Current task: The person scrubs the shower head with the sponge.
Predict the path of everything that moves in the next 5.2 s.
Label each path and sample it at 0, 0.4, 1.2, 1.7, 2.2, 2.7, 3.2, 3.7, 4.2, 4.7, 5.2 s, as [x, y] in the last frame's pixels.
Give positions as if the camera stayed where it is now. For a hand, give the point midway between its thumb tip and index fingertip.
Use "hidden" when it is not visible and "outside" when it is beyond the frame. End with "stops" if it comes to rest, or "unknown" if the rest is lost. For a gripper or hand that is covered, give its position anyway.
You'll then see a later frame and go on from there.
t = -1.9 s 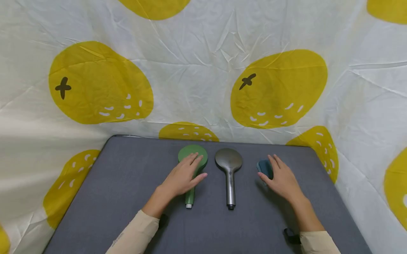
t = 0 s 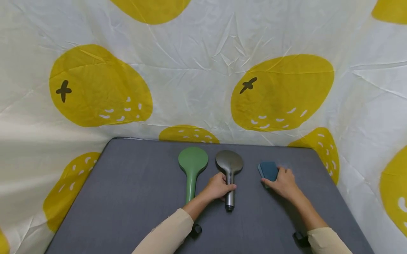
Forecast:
silver shower head: [230, 171] [230, 171] [225, 159] [223, 153] [224, 151] [225, 153] [228, 159] [228, 156] [221, 151] [219, 148] [218, 149]
blue sponge: [268, 171] [269, 171] [251, 159] [232, 159] [226, 160] [225, 158] [230, 135] [236, 124] [221, 146] [220, 154] [233, 133]
left hand: [236, 186] [235, 186] [229, 177] [227, 170] [229, 173] [229, 174] [229, 174] [228, 172] [224, 169] [221, 167] [220, 167]
right hand: [276, 175] [277, 172] [260, 162] [238, 164] [234, 167] [232, 164] [236, 140] [242, 128] [228, 152] [227, 160] [240, 137]

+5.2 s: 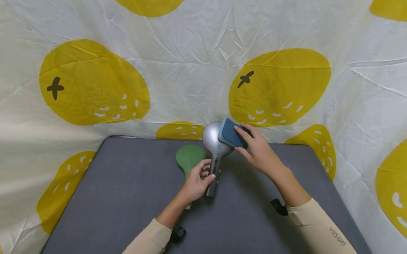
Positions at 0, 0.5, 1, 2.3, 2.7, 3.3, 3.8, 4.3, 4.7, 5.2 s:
blue sponge: [233, 134] [238, 120] [225, 142] [232, 117] [228, 131] [222, 145] [219, 148] [221, 143] [226, 132] [219, 142]
left hand: [219, 169] [219, 169] [219, 168] [216, 167] [218, 160] [221, 157] [224, 164] [222, 165] [223, 166] [223, 161]
right hand: [239, 138] [245, 124] [230, 149] [237, 120] [232, 136] [229, 152] [227, 155] [228, 150] [234, 139] [226, 151]

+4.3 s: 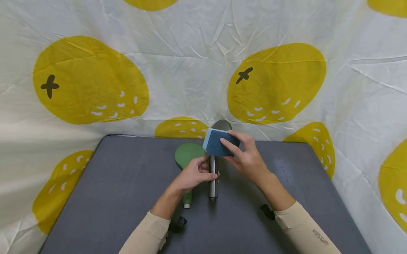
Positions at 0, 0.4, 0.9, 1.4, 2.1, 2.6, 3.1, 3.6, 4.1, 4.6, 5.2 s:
blue sponge: [219, 143] [225, 131] [217, 141] [219, 142] [235, 114] [236, 115] [220, 141] [216, 142] [222, 125] [225, 125] [217, 145]
left hand: [221, 165] [221, 166] [221, 161] [220, 160] [221, 167] [224, 166] [221, 159] [222, 160] [226, 172] [227, 170] [224, 162]
right hand: [227, 149] [232, 138] [224, 150] [225, 150] [241, 119] [242, 122] [226, 149] [223, 150] [229, 133] [230, 133] [223, 154]

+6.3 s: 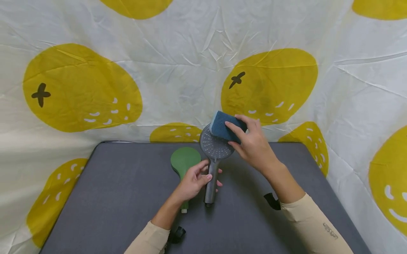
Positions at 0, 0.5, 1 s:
blue sponge: [226, 127] [219, 146] [216, 152]
right hand: [232, 135] [224, 154] [222, 159]

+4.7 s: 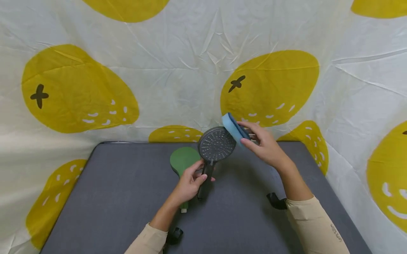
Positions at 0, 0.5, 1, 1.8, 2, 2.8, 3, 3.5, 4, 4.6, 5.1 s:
silver shower head: [213, 155] [210, 151] [206, 147] [206, 147] [205, 147] [210, 157] [212, 159] [209, 159] [212, 157] [207, 148] [202, 144]
blue sponge: [235, 130] [233, 143] [226, 147] [226, 146] [230, 140] [226, 128] [219, 131] [205, 141] [229, 129] [230, 130] [220, 146]
left hand: [213, 167] [213, 164] [212, 161] [213, 162] [211, 162] [210, 167] [209, 168] [210, 169] [208, 167] [209, 161] [207, 160]
right hand: [243, 131] [240, 148] [230, 152] [230, 151] [235, 144] [232, 134] [224, 138] [210, 148] [235, 134] [237, 139] [226, 154]

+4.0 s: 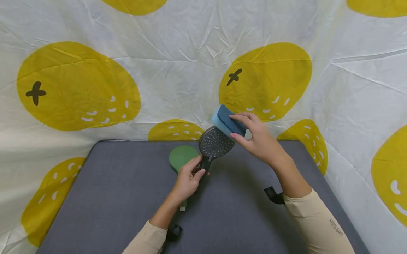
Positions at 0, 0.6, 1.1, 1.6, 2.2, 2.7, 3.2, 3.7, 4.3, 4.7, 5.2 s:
silver shower head: [212, 152] [207, 142] [202, 139] [207, 145] [206, 145] [206, 145] [204, 145] [207, 147] [204, 147] [205, 149] [205, 155]
blue sponge: [229, 122] [230, 124] [219, 140] [229, 132] [219, 154] [221, 142] [219, 155] [220, 146] [220, 157] [222, 147] [226, 137]
right hand: [234, 127] [236, 132] [226, 148] [235, 139] [225, 159] [227, 147] [225, 161] [226, 153] [225, 164] [230, 153] [232, 145]

